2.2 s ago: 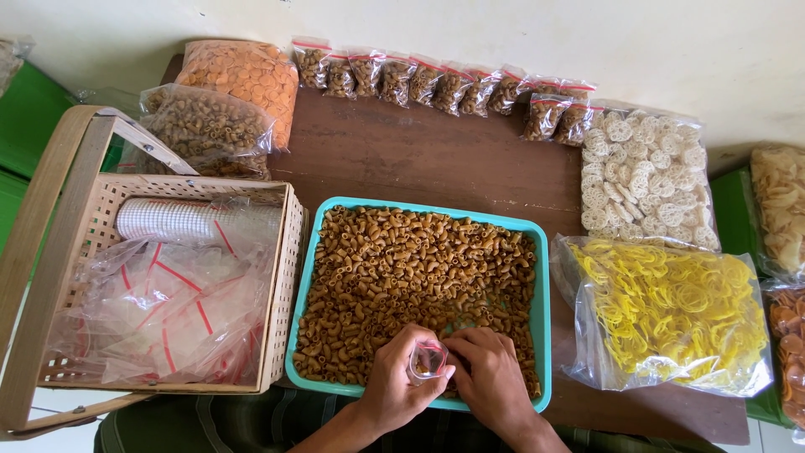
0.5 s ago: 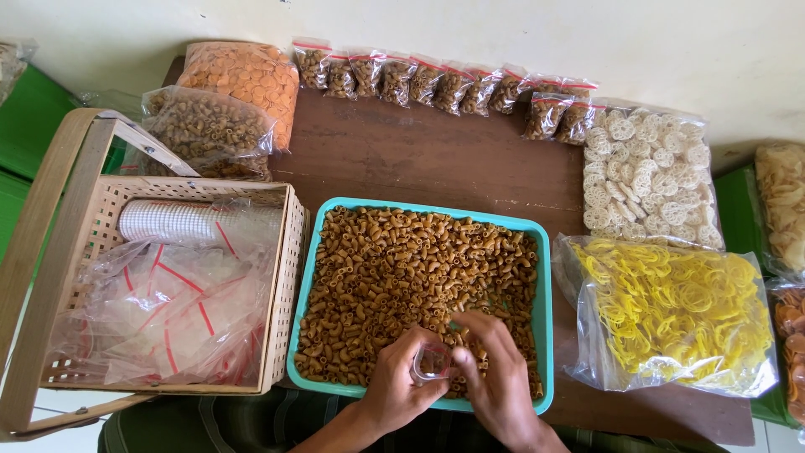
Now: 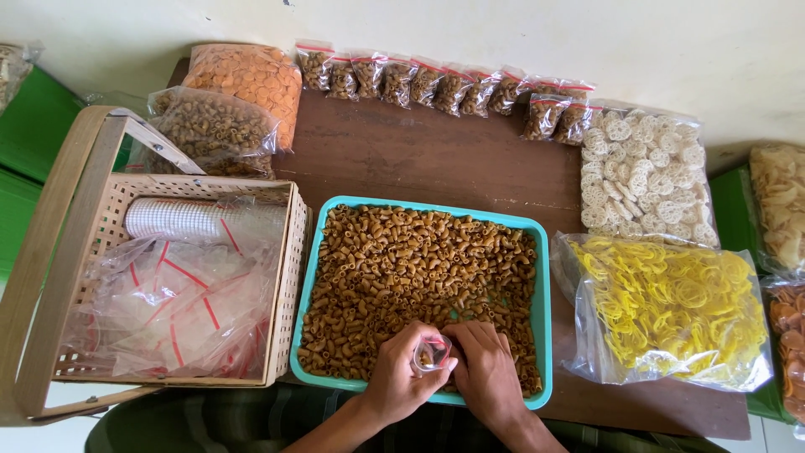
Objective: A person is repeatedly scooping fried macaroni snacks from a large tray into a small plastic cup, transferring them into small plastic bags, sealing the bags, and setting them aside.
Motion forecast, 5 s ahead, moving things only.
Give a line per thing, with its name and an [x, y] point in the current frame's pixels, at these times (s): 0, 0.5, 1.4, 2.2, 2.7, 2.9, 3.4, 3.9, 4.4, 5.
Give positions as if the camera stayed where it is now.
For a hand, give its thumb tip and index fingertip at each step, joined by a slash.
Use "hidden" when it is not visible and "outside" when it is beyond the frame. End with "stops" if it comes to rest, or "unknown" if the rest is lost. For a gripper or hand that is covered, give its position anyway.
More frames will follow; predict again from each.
left hand: [454, 362]/[442, 344] [462, 358]/[447, 342] [457, 354]/[437, 327] [454, 353]/[438, 335] [455, 353]/[439, 334] [453, 351]/[438, 335] [455, 354]/[445, 336] [460, 351]/[445, 334] [462, 350]/[449, 333] [465, 356]/[452, 337]
right hand: [452, 350]/[445, 338] [471, 341]/[469, 330] [450, 340]/[456, 330] [442, 330]/[445, 302] [447, 323]/[446, 304] [440, 334]/[439, 318] [455, 346]/[451, 319] [443, 334]/[444, 324] [461, 330]/[459, 320] [455, 325]/[463, 297]

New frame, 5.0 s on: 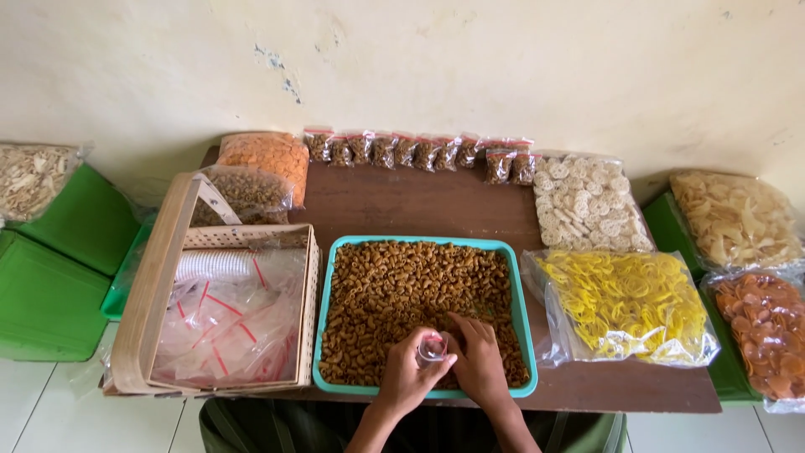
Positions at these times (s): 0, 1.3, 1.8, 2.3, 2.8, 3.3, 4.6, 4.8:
left hand: [455, 357]/[444, 344] [450, 345]/[442, 334] [437, 358]/[441, 339] [445, 353]/[435, 337] [454, 360]/[440, 336] [442, 349]/[430, 330] [451, 360]/[425, 338] [451, 366]/[433, 344]
right hand: [447, 337]/[451, 314] [440, 346]/[445, 335] [435, 352]/[429, 335] [454, 330]/[448, 323] [454, 336]/[447, 318] [437, 350]/[436, 340] [444, 337]/[444, 333] [452, 339]/[449, 334]

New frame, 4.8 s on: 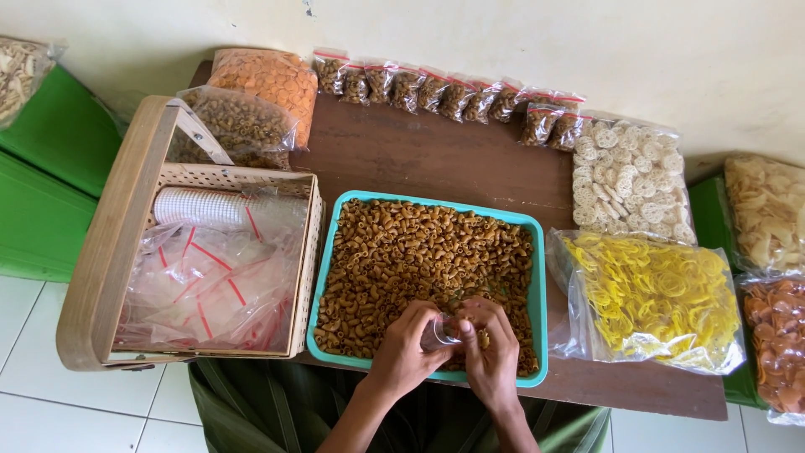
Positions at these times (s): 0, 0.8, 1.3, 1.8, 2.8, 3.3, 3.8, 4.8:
small clear zip bag with red seal: [443, 331] [426, 319] [441, 327] [427, 321] [439, 322] [418, 327] [435, 327] [430, 335]
left hand: [457, 348]/[441, 324] [450, 338]/[426, 304] [454, 348]/[442, 316] [438, 326]/[437, 314] [450, 334]/[441, 316] [444, 335]/[420, 308] [445, 340]/[435, 315] [435, 340]/[436, 320]
right hand: [464, 324]/[461, 315] [445, 317]/[446, 306] [463, 327]/[457, 298] [440, 328]/[441, 313] [469, 312]/[466, 300] [441, 321]/[441, 316] [451, 340]/[441, 310] [452, 344]/[446, 318]

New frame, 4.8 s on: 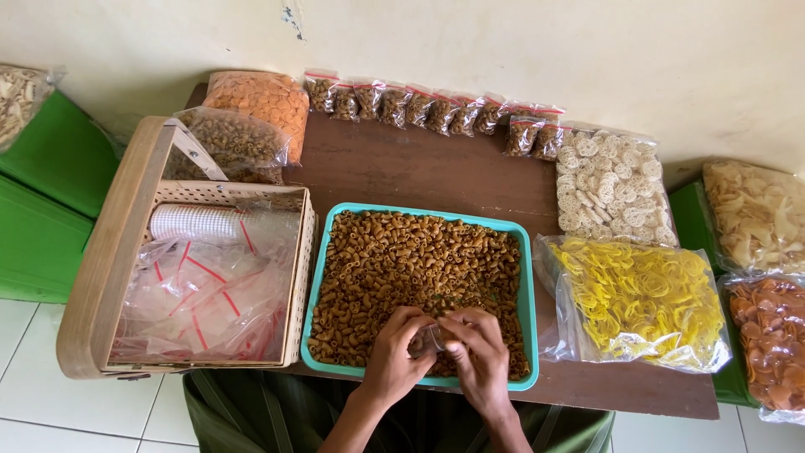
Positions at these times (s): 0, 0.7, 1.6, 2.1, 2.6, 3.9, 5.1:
small clear zip bag with red seal: [428, 340] [421, 334] [428, 343] [415, 336] [418, 338] [426, 323] [426, 338]
left hand: [432, 345]/[433, 325] [439, 342]/[422, 321] [448, 352]/[444, 335] [433, 333]/[426, 330] [438, 339]/[437, 325] [433, 337]/[431, 300] [458, 363]/[428, 328]
right hand: [449, 347]/[443, 322] [443, 325]/[454, 312] [466, 332]/[465, 323] [429, 335]/[440, 298] [439, 323]/[440, 315] [458, 318]/[459, 309] [454, 322]/[451, 315]

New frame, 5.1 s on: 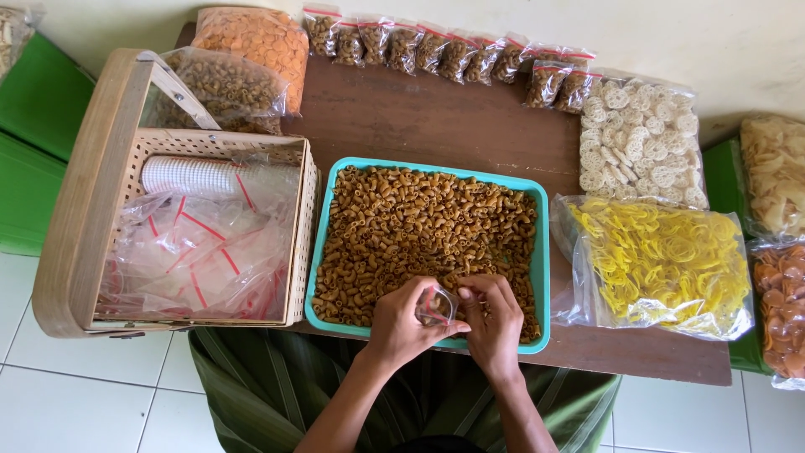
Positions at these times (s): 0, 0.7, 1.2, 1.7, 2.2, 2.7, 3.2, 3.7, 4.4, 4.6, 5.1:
small clear zip bag with red seal: [435, 306] [419, 288] [434, 299] [427, 292] [424, 296] [442, 311] [420, 304] [439, 304] [412, 294] stops
left hand: [469, 333]/[437, 295] [445, 302]/[420, 266] [445, 304]/[437, 273] [442, 299]/[433, 281] [441, 300]/[429, 286] [449, 319]/[448, 291] [452, 315]/[424, 286] [454, 317]/[443, 287] [429, 297]/[416, 281] stops
right hand: [465, 289]/[462, 282] [436, 304]/[444, 272] [472, 285]/[470, 275] [452, 288]/[461, 261] [441, 299]/[443, 287] [459, 307]/[455, 287] [434, 310]/[435, 297] [463, 303]/[465, 288] [427, 310]/[433, 283] [432, 306]/[437, 301] [436, 301]/[440, 297]

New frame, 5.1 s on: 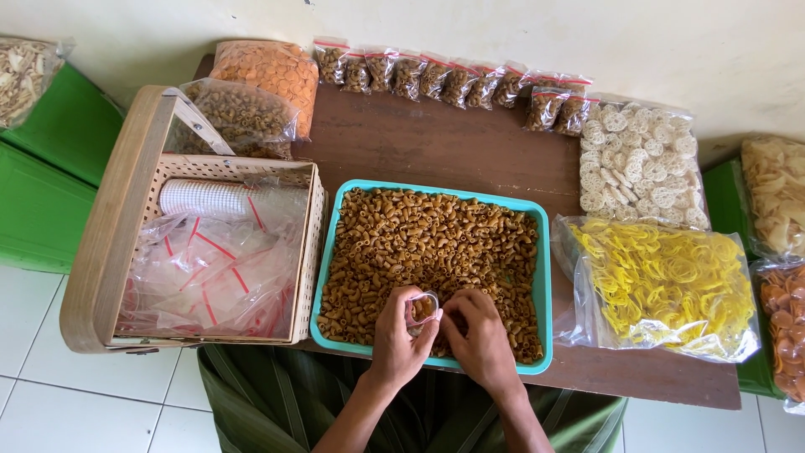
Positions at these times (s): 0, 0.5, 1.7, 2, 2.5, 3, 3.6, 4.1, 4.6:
small clear zip bag with red seal: [421, 310] [444, 318] [443, 316] [431, 311] [422, 319] [429, 324] [424, 314] [425, 315] [429, 309]
left hand: [437, 312]/[425, 299] [450, 330]/[448, 309] [454, 330]/[447, 300] [441, 315]/[430, 306] [439, 321]/[417, 316] [448, 334]/[443, 311] [445, 315]/[436, 308] [448, 322]/[429, 299] [437, 320]/[435, 295]
right hand: [441, 315]/[445, 311] [465, 320]/[464, 293] [472, 317]/[477, 304] [470, 308]/[471, 295] [441, 322]/[442, 309] [443, 345]/[442, 330] [448, 316]/[450, 290] [448, 322]/[448, 303] [448, 319]/[447, 303]

